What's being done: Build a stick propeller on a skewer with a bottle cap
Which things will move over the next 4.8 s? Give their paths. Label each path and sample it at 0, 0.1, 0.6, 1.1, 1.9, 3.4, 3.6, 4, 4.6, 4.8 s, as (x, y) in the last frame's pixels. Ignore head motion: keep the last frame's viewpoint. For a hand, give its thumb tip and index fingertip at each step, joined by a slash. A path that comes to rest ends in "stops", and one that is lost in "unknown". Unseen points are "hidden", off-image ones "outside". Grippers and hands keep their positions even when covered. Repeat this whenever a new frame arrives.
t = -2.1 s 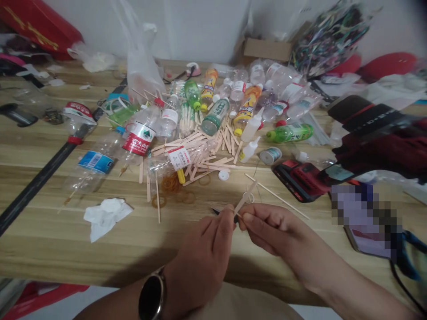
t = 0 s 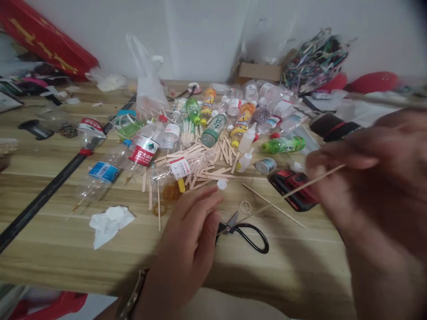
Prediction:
long bamboo skewer: (285, 186) (280, 178) (194, 244) (190, 255) (190, 263) (144, 214) stops
wooden popsicle stick: (241, 215) (242, 215) (247, 215) (229, 222) (221, 262) (190, 204) stops
wooden popsicle stick: hidden hidden hidden hidden hidden (215, 175) (224, 176) (224, 220) (206, 218) (201, 218)
left hand: (214, 214)/(225, 198) (217, 214)/(228, 192) (224, 225)/(234, 214) (226, 229)/(233, 243) (232, 256)/(231, 270) (180, 204)/(186, 207) (178, 201)/(182, 202) (216, 221)/(221, 218) (196, 224)/(199, 239) (194, 228)/(200, 236)

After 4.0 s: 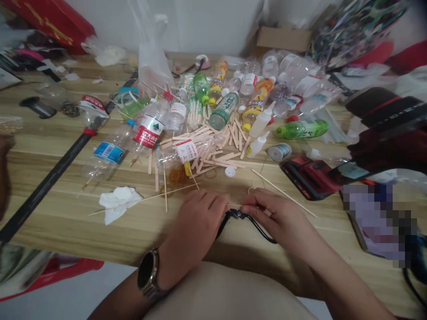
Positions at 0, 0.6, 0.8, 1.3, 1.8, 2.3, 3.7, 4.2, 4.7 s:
black scissors: (238, 217) (234, 217) (239, 222) (295, 226) (284, 213) (256, 206) (243, 230) (251, 216) (249, 217)
wooden popsicle stick: (232, 205) (213, 202) (208, 201) (233, 215) (233, 216) (231, 216) (232, 213) (228, 217) (226, 218)
left hand: (224, 205)/(229, 203) (203, 207)/(206, 221) (200, 211)/(206, 219) (221, 219)/(221, 219) (220, 252)/(224, 243) (221, 254)/(227, 242) (215, 246)/(223, 241) stops
right hand: (244, 204)/(245, 213) (253, 219)/(238, 208) (262, 224)/(248, 213) (289, 236)/(275, 234) (271, 227)/(272, 232) (252, 215)/(261, 212) (260, 227)/(251, 231) (264, 219)/(255, 221) (264, 222)/(255, 225)

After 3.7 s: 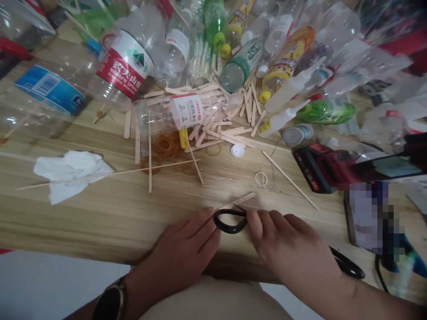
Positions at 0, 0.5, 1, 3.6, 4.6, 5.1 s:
black scissors: (246, 220) (257, 206) (253, 206) (250, 207) (266, 255) (284, 225)
wooden popsicle stick: (237, 202) (231, 206) (229, 206) (217, 207) (248, 219) (252, 208)
left hand: (214, 240)/(220, 232) (212, 241)/(215, 234) (212, 243)/(217, 234) (191, 221)/(199, 224) (254, 223)/(241, 257) (268, 220)/(237, 249)
right hand: (271, 221)/(256, 223) (277, 212)/(262, 212) (274, 214)/(262, 216) (246, 209)/(258, 228) (292, 236)/(264, 227) (264, 228)/(264, 253)

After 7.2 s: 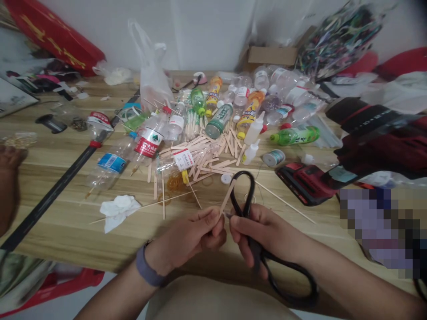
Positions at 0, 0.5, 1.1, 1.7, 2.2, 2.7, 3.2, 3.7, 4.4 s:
black scissors: (254, 238) (252, 224) (243, 239) (257, 232) (255, 233) (259, 224) (260, 230) (265, 240) (253, 232)
wooden popsicle stick: (223, 206) (222, 206) (222, 206) (227, 212) (226, 207) (223, 198) (224, 208) stops
left hand: (220, 210)/(214, 235) (221, 209)/(214, 232) (222, 209)/(213, 234) (225, 214)/(216, 244) (223, 209)/(215, 240) (210, 206)/(218, 207) (210, 216)/(215, 220) (213, 218)/(218, 224) (215, 219)/(223, 225)
right hand: (224, 218)/(232, 244) (227, 216)/(234, 238) (229, 220)/(236, 235) (231, 226)/(234, 251) (224, 221)/(234, 247) (232, 218)/(240, 243) (230, 223)/(240, 245) (232, 238)/(235, 243) (230, 227)/(229, 233)

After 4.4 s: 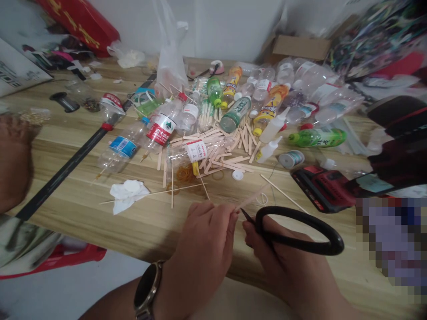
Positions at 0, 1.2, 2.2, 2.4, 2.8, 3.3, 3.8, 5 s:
black scissors: (274, 233) (264, 237) (277, 222) (277, 237) (277, 256) (291, 246) (300, 250) (288, 245)
wooden popsicle stick: (244, 204) (243, 202) (247, 205) (251, 210) (251, 209) (270, 222) (249, 202) (253, 210)
left hand: (233, 214)/(239, 222) (228, 221)/(240, 218) (232, 225)/(243, 214) (241, 230)/(245, 214) (237, 225)/(246, 220) (272, 227)/(272, 232) (247, 206)/(248, 215) (243, 222)/(245, 233)
right hand: (248, 224)/(244, 230) (251, 218)/(253, 236) (251, 219)/(256, 241) (249, 220)/(256, 252) (261, 229)/(254, 230) (265, 238)/(256, 249) (265, 241)/(259, 246) (264, 233)/(259, 250)

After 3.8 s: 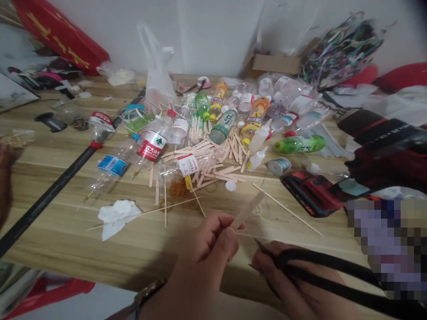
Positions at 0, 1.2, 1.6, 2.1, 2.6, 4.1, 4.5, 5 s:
black scissors: (294, 265) (281, 262) (275, 283) (269, 268) (267, 263) (275, 245) (281, 256) (279, 269)
wooden popsicle stick: (240, 219) (244, 226) (246, 235) (240, 227) (238, 222) (247, 227) (249, 228) (252, 231)
left hand: (237, 224)/(241, 232) (236, 241)/(239, 252) (237, 250)/(241, 260) (232, 245)/(236, 256) (229, 243)/(237, 251) (232, 248)/(245, 257) (230, 249)/(244, 255) (238, 247)/(244, 256)
right hand: (258, 259)/(255, 264) (256, 252)/(255, 269) (265, 264)/(255, 264) (253, 247)/(251, 255) (247, 241)/(248, 250) (248, 244)/(254, 262) (251, 248)/(255, 265) (258, 246)/(254, 252)

